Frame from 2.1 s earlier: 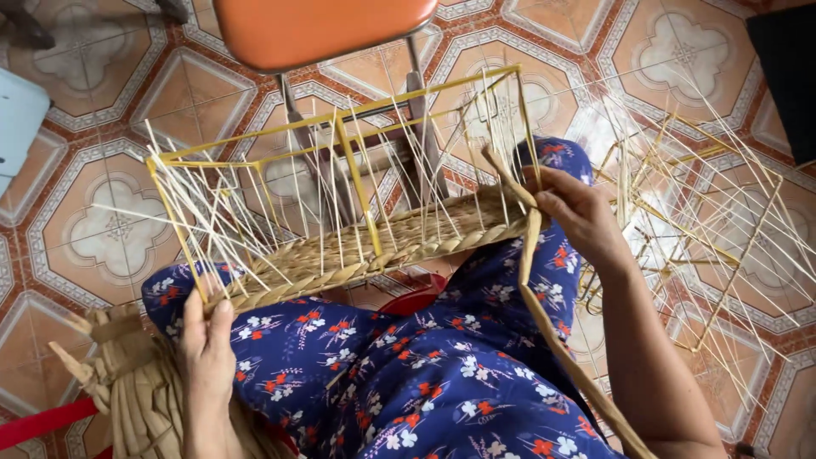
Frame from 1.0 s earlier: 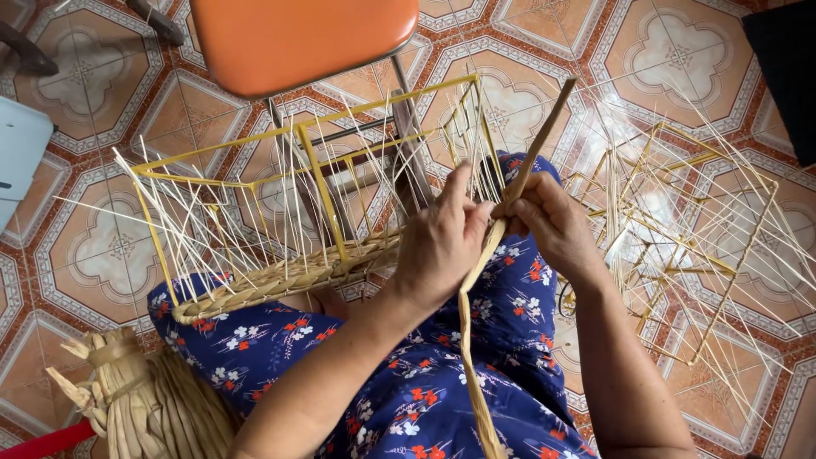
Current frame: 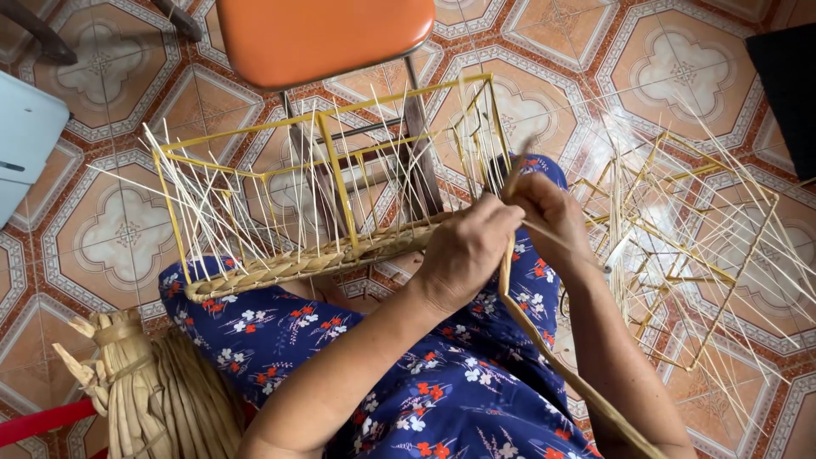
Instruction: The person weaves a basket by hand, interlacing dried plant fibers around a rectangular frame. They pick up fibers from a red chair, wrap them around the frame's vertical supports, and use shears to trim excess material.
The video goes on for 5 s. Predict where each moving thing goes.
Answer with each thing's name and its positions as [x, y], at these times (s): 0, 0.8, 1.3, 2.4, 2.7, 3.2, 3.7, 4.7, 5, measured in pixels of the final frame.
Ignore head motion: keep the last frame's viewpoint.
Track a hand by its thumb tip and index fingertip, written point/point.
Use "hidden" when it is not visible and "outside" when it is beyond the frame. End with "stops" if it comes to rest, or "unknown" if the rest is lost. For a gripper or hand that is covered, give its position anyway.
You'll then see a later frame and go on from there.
yellow wire basket frame with woven base: [337, 191] [339, 193] [341, 190] [342, 188] [339, 186] [340, 188] [350, 189] [404, 168] [383, 175]
dried fiber strand: [548, 351] [426, 234] [469, 117] [468, 235] [459, 238] [453, 255] [447, 272] [471, 289] [453, 296]
left hand: [514, 214]/[510, 203] [479, 229]/[476, 218] [484, 203]/[487, 202] [449, 245]/[446, 237] [439, 230]/[450, 212] [473, 243]/[469, 215] [421, 309]/[394, 275] [178, 393]/[173, 404] [116, 411]/[92, 387]
right hand: [512, 198]/[510, 199] [533, 197]/[522, 190] [503, 205]/[501, 198] [504, 213]/[496, 203] [478, 218]/[476, 207] [477, 226]/[475, 217] [476, 220]/[476, 212] [521, 191]/[520, 192] [503, 196]/[501, 205]

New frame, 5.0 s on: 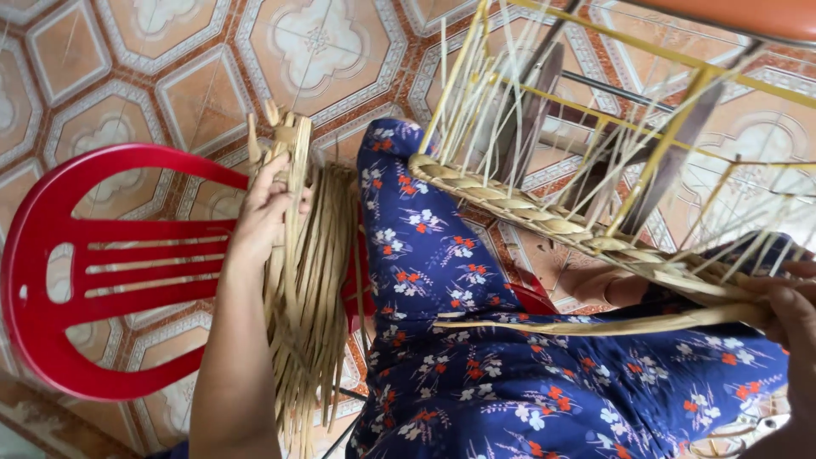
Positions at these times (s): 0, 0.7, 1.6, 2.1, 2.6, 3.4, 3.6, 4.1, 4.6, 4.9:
yellow wire basket frame with woven base: [650, 172] [681, 177] [693, 173] [703, 169] [672, 169] [684, 167] [682, 168] [691, 167] [686, 171] [708, 174]
dried fiber strand: [612, 326] hidden hidden [712, 294] outside [690, 314] hidden hidden hidden hidden
dried fiber strand: [296, 191] [535, 285] [547, 268] [700, 272] [627, 251] [524, 222] [500, 215] [628, 116] [765, 130] [508, 248]
left hand: [296, 191]/[289, 157] [765, 331]/[790, 321] [763, 337]/[804, 303] [687, 300]/[700, 291] [732, 285]/[750, 263] [667, 270]/[689, 248] [653, 265]/[686, 251] [732, 307]/[713, 284] [754, 267]/[740, 280] [737, 282]/[777, 236]
right hand: [782, 294]/[759, 297] [800, 354]/[814, 351] outside [776, 334]/[791, 302] [781, 306]/[782, 299] [755, 286]/[767, 287] outside [726, 282]/[734, 276] [749, 278]/[753, 268] [728, 283]/[718, 269]

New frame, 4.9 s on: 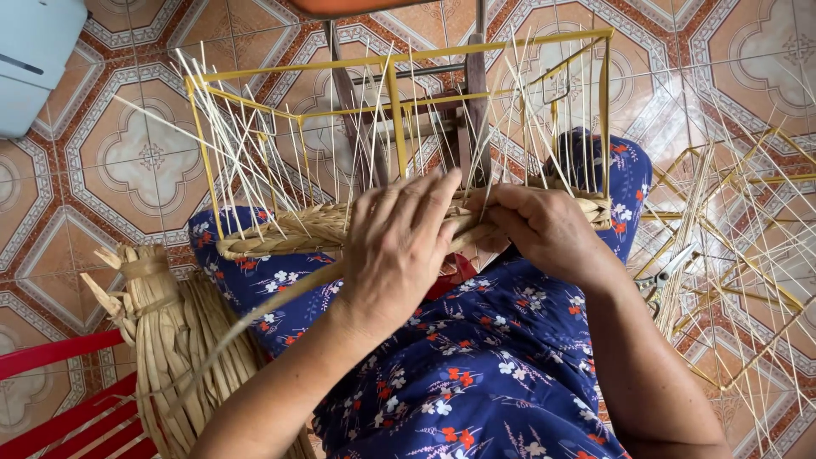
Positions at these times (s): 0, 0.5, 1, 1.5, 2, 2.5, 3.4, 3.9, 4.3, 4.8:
yellow wire basket frame with woven base: [399, 147] [399, 144] [402, 150] [407, 150] [409, 142] [410, 147] [409, 140] [411, 142] [404, 139] [426, 145]
dried fiber strand: hidden hidden [421, 268] [407, 144] [348, 160] [339, 151] [320, 132] [427, 236] hidden hidden
dried fiber strand: [287, 296] [289, 293] [248, 303] [301, 343] [351, 382] [443, 226] [309, 297] [308, 307] [308, 316] [336, 325]
left hand: [459, 216]/[444, 174] [459, 267]/[450, 224] [395, 300]/[381, 294] [450, 213]/[440, 227] [486, 263]/[481, 195] [413, 239]/[416, 218] [461, 219]/[467, 178] [424, 255]/[399, 199] [377, 196]/[357, 161] [405, 175]/[405, 132]
right hand: [487, 208]/[476, 201] [485, 201]/[499, 197] [473, 251]/[459, 203] [479, 212]/[483, 195] [473, 215]/[472, 203] [483, 204]/[476, 187] [450, 211]/[449, 190] [444, 194]/[450, 189] [411, 218]/[414, 202] [441, 181]/[444, 166]

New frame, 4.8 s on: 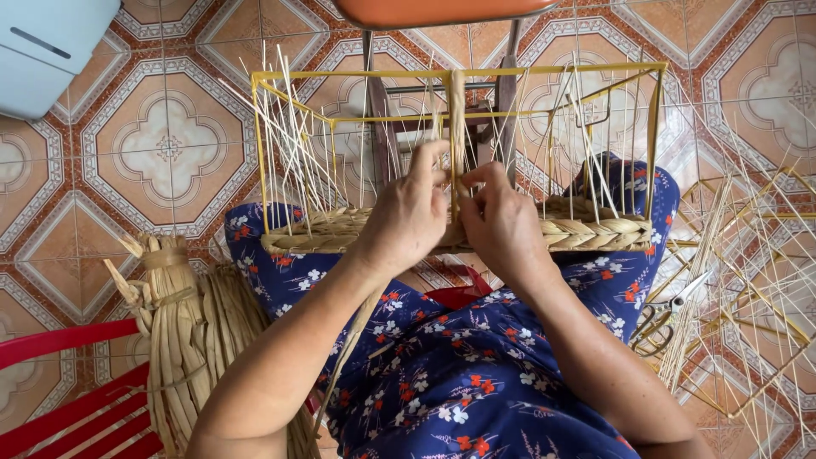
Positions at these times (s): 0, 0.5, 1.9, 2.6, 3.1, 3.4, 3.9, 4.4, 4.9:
yellow wire basket frame with woven base: [459, 159] [458, 155] [451, 158] [447, 156] [446, 149] [435, 152] [443, 155] [424, 145] [438, 140]
dried fiber strand: [357, 325] [368, 321] [457, 89] [212, 255] [225, 250] [215, 350] [375, 256] [329, 293] [331, 289]
left hand: [436, 186]/[440, 146] [410, 196]/[430, 203] [437, 187]/[439, 188] [380, 231]/[392, 221] [400, 181]/[412, 192] [410, 237]/[412, 220] [364, 258]/[352, 231] [213, 310]/[208, 312] [145, 301]/[155, 295]
right hand: [470, 195]/[473, 181] [466, 193]/[461, 176] [457, 198]/[449, 190] [406, 233]/[400, 205] [422, 201]/[420, 196] [402, 218]/[417, 206] [417, 206]/[422, 192] [482, 213]/[474, 208] [489, 220]/[480, 215]

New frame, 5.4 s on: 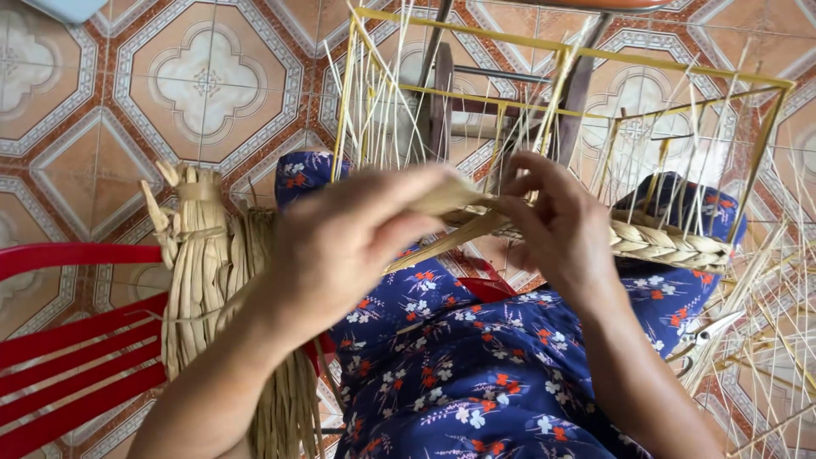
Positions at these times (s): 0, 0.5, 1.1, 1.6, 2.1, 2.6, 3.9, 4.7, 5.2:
dried fiber strand: [440, 245] [421, 282] [405, 303] [445, 267] [484, 232] [424, 290] [437, 231] [370, 92] [421, 120]
dried fiber strand: [440, 200] [315, 244] [294, 253] [269, 179] [307, 252] [305, 261] [275, 201] [294, 262] [280, 308]
left hand: [441, 209]/[439, 179] [491, 219]/[488, 209] [477, 235]/[468, 191] [439, 225]/[455, 217] [471, 223]/[465, 201] [487, 219]/[485, 209] [439, 213]/[434, 211] [461, 206]/[447, 218] [454, 206]/[465, 212]
right hand: [510, 199]/[514, 164] [522, 244]/[531, 238] [508, 181]/[513, 175] [481, 223]/[481, 199] [505, 205]/[510, 198] [519, 244]/[523, 235] [475, 222]/[479, 205] [489, 204]/[493, 193] [485, 189]/[482, 184]

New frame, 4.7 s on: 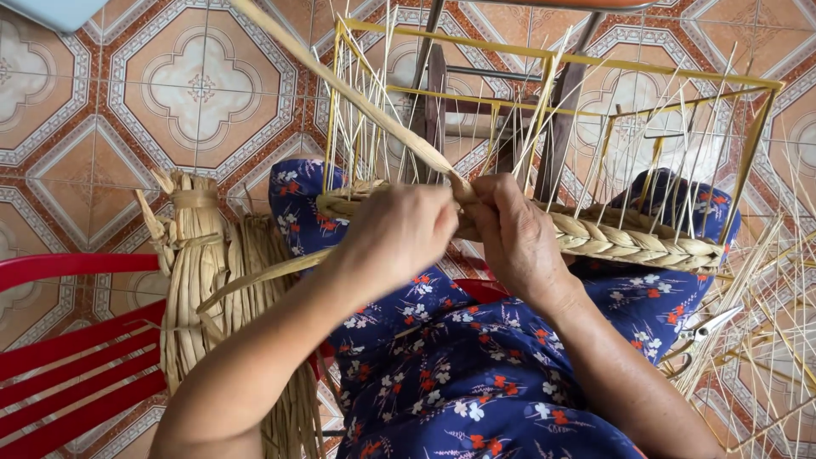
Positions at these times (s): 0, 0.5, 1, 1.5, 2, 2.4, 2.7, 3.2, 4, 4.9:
dried fiber strand: [351, 96] [404, 122] [295, 183] [315, 164] [460, 81] [308, 119] [395, 164] [276, 221] [261, 218] hidden
dried fiber strand: [281, 270] [264, 319] [240, 351] [408, 249] [255, 333] [375, 269] [245, 361] [234, 373] [364, 81] [320, 174]
left hand: [448, 207]/[434, 220] [437, 210]/[449, 215] [439, 251]/[417, 205] [403, 211]/[404, 196] [450, 198]/[439, 162] [362, 218]/[352, 223] [438, 226]/[435, 201] [408, 253]/[392, 230] [418, 185]/[417, 174] [429, 244]/[423, 196]
right hand: [475, 204]/[479, 193] [471, 190]/[468, 184] [454, 195]/[459, 190] [466, 200]/[470, 193] [465, 203]/[472, 197] [468, 201]/[468, 196] [464, 204]/[466, 199] [453, 193]/[460, 188] [441, 198]/[448, 187] [429, 192]/[423, 184]

